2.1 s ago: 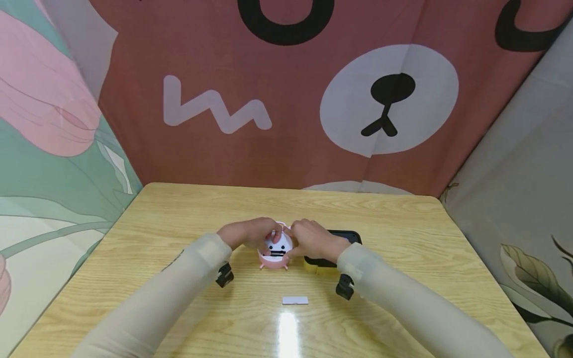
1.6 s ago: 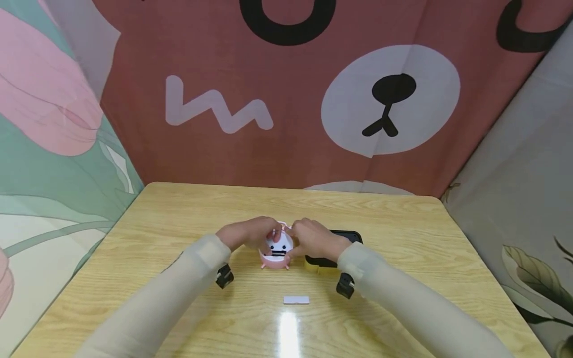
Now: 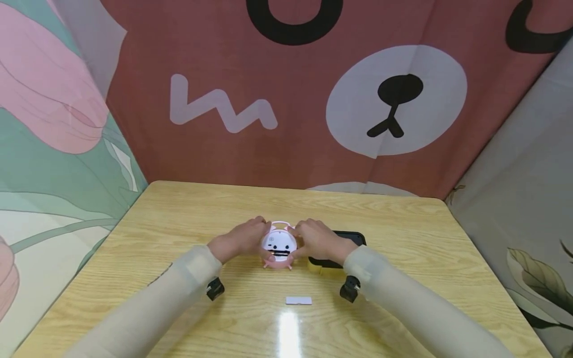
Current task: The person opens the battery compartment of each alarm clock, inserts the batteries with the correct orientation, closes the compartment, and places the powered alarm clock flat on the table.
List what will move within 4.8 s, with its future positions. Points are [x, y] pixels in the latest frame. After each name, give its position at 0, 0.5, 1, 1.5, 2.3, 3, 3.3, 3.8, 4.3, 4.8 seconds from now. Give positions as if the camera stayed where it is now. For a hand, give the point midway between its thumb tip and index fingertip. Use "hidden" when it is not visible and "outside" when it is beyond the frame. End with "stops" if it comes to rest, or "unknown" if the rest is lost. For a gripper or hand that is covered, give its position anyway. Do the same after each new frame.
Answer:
right hand: [289, 245] [290, 251] [292, 281] [296, 309] [302, 305] [306, 302] [308, 299] [311, 300] stops

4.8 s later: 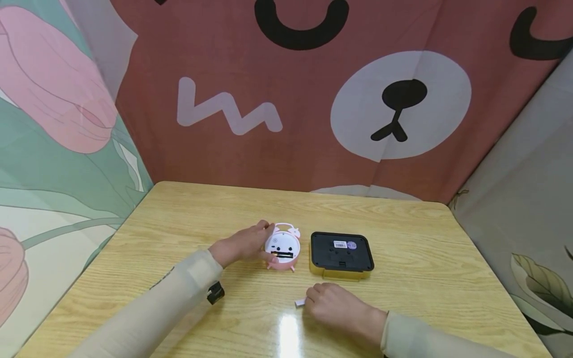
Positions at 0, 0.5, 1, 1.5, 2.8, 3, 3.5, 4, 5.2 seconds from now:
small white battery cover: [301, 303] [297, 272] [292, 245] [280, 245] [273, 248] hidden hidden hidden hidden
right hand: [316, 303] [316, 276] [307, 256] [297, 254] [288, 256] [287, 257] [285, 259] [287, 257] [281, 263]

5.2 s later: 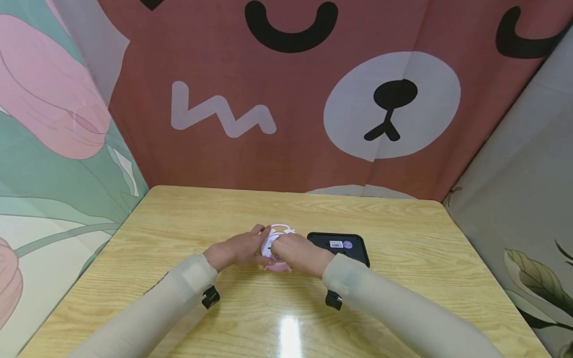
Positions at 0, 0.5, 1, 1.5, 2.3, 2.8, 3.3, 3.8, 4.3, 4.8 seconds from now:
left hand: [274, 243] [273, 243] [275, 243] [275, 241] [288, 242] [297, 248] [304, 252] stops
right hand: [277, 264] [283, 262] [277, 262] [282, 256] [305, 249] [316, 245] [317, 249] [313, 253] [313, 250] [314, 245]

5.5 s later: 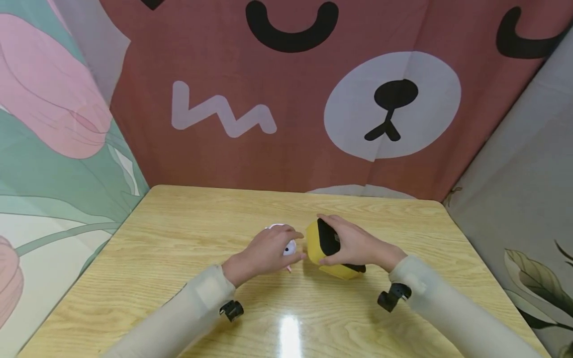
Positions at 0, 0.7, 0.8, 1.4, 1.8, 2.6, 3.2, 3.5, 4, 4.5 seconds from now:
yellow rectangular alarm clock: [334, 250] [335, 247] [335, 247] [333, 245] [337, 245] [346, 248] stops
left hand: [306, 248] [309, 246] [310, 245] [311, 245] [313, 245] [323, 249] [329, 251] stops
right hand: [319, 238] [327, 233] [328, 233] [331, 231] [337, 231] [349, 233] [351, 234] [351, 234] [352, 229] [342, 234]

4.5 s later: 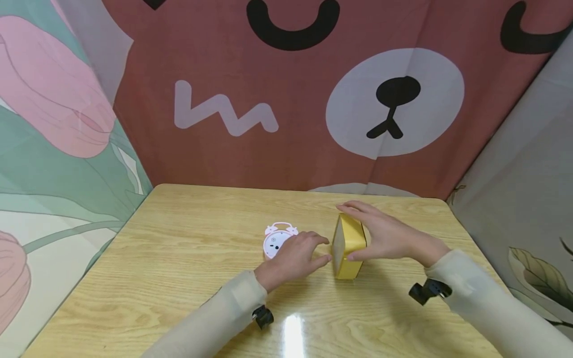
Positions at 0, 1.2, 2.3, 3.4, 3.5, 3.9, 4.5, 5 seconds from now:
yellow rectangular alarm clock: [348, 246] [348, 247] [343, 248] [344, 252] [344, 252] [347, 255] stops
left hand: [332, 251] [332, 249] [327, 246] [323, 243] [323, 244] [323, 250] [323, 255] [325, 255]
right hand: [344, 232] [342, 232] [350, 232] [365, 246] [366, 247] [369, 251] [369, 256] [368, 257]

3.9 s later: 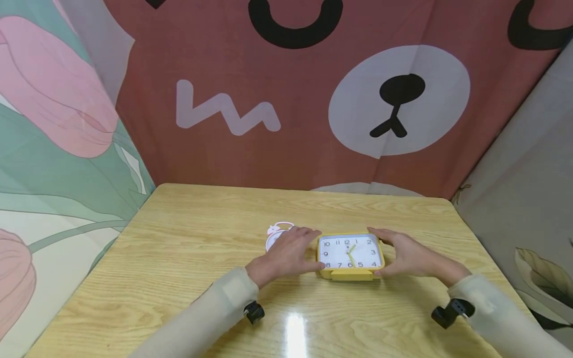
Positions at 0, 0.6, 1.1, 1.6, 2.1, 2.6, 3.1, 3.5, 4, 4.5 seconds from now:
left hand: [326, 250] [326, 255] [328, 255] [327, 251] [327, 249] [327, 245] [324, 243] [319, 243] [310, 244] [299, 246]
right hand: [372, 251] [372, 256] [372, 257] [370, 254] [370, 252] [372, 242] [369, 239] [360, 242] [349, 247] [334, 251]

